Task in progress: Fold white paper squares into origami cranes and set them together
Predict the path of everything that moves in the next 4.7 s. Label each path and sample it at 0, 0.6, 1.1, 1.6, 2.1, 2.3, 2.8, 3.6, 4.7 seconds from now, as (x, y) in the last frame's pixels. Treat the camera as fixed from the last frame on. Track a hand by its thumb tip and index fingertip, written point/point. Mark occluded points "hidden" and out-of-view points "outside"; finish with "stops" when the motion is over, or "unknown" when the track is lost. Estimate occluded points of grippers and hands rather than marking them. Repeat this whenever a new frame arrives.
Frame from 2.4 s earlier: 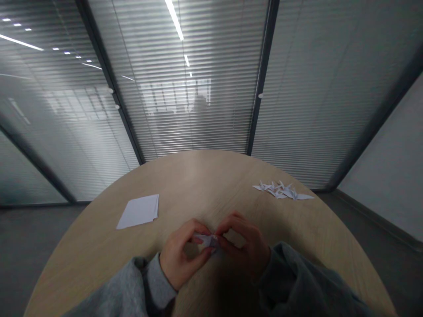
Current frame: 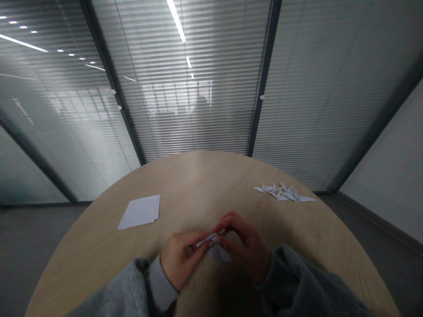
partly folded white origami paper: (215, 245) (212, 240) (212, 237) (214, 240) (213, 239) (214, 238) (214, 242) (217, 236) (219, 234)
left hand: (211, 241)/(218, 243) (209, 237)/(214, 240) (207, 232)/(204, 234) (210, 234)/(206, 238) (208, 232)/(210, 241) (207, 231)/(209, 241) (210, 235)/(210, 244) (206, 234)/(209, 243) (211, 238)/(212, 248)
right hand: (215, 236)/(215, 235) (216, 235)/(215, 226) (216, 230)/(217, 226) (216, 229)/(218, 231) (215, 231)/(216, 231) (215, 232)/(215, 231) (215, 231)/(216, 234) (216, 232)/(218, 231) (218, 235)/(222, 235)

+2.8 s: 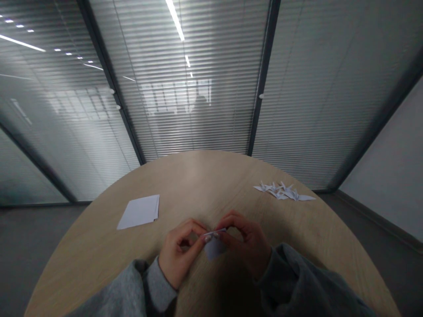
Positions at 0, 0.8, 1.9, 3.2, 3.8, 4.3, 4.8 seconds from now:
partly folded white origami paper: (214, 242) (216, 235) (219, 233) (220, 232) (221, 237) (220, 239) (219, 239)
left hand: (209, 235)/(209, 243) (206, 234)/(209, 243) (211, 238)/(211, 248) (210, 239)/(210, 252) (213, 242)/(211, 255) (214, 241)/(206, 258) (213, 239)/(207, 256)
right hand: (215, 231)/(215, 234) (216, 232)/(218, 231) (217, 234)/(221, 234) (219, 237)/(216, 235) (219, 234)/(220, 238) (224, 231)/(223, 238) (226, 228)/(222, 233)

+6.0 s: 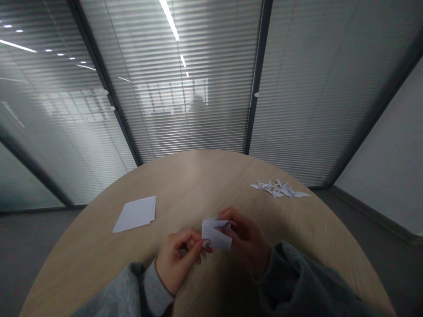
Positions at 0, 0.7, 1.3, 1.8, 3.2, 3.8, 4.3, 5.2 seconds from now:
partly folded white origami paper: (215, 233) (210, 225) (208, 226) (208, 226) (210, 234) (211, 235) (212, 235) (212, 232)
left hand: (208, 239)/(208, 251) (207, 231)/(206, 243) (211, 235)/(210, 246) (209, 234)/(210, 244) (218, 245)/(221, 247) (219, 246)/(221, 249) (219, 248)/(220, 250) (214, 242)/(215, 256)
right hand: (217, 230)/(218, 233) (215, 228)/(216, 233) (217, 226)/(213, 232) (217, 228)/(219, 230) (216, 232)/(220, 240) (220, 229)/(221, 235) (224, 225)/(222, 235) (212, 233)/(219, 241)

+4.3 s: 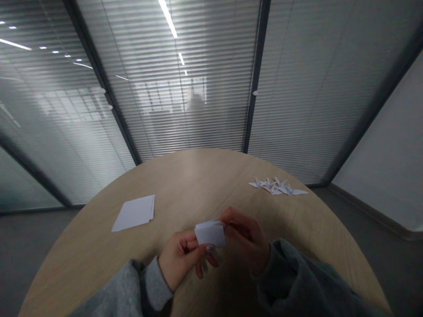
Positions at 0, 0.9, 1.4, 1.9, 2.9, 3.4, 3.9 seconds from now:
left hand: (217, 245)/(218, 248) (212, 240)/(214, 254) (213, 239)/(218, 250) (211, 237)/(216, 253) (208, 231)/(211, 245) (207, 230)/(210, 245) (205, 230)/(207, 247)
right hand: (222, 223)/(220, 233) (210, 231)/(217, 239) (217, 221)/(217, 230) (210, 231)/(212, 236) (219, 213)/(209, 207) (214, 219)/(216, 226) (215, 219)/(217, 226)

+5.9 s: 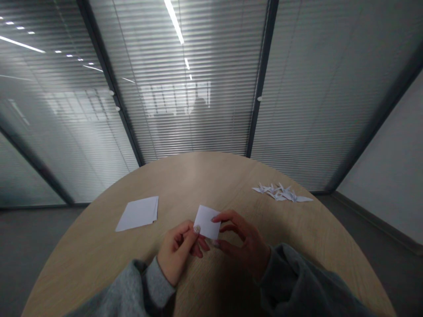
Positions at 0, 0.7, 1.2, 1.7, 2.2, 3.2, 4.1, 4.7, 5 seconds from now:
partly folded white origami paper: (208, 223) (209, 225) (210, 231) (211, 232) (210, 232) (210, 241) stops
left hand: (203, 225)/(205, 242) (208, 231)/(206, 243) (211, 237)/(212, 246) (205, 229)/(210, 248) (205, 228)/(208, 247) (201, 232)/(204, 228) (206, 247)/(205, 249) (205, 241)/(204, 247) (205, 240)/(203, 247)
right hand: (216, 241)/(214, 223) (213, 245)/(213, 246) (214, 249)/(214, 238) (214, 251)/(215, 239) (216, 251)/(210, 237) (218, 241)/(217, 243) (220, 245)/(216, 240) (220, 239)/(219, 239) (221, 238)/(221, 238)

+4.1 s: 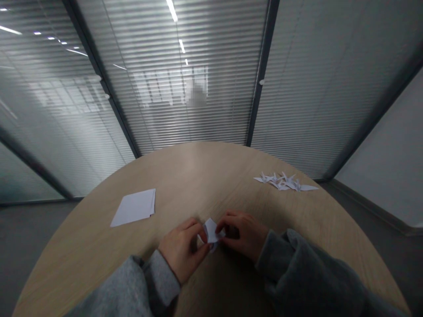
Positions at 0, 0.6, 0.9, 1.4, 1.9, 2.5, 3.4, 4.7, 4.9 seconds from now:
left hand: (207, 243)/(205, 245) (205, 236)/(204, 243) (205, 236)/(204, 243) (205, 235)/(203, 242) (209, 239)/(205, 242) (204, 239)/(200, 246) (209, 277)/(206, 246) (211, 277)/(215, 248) (212, 277)/(213, 248)
right hand: (222, 239)/(217, 235) (222, 234)/(221, 233) (222, 232)/(223, 232) (220, 235)/(222, 233) (219, 239)/(219, 236) (215, 240)/(218, 238) (212, 236)/(216, 238) (213, 235)/(217, 236) (217, 233)/(220, 237)

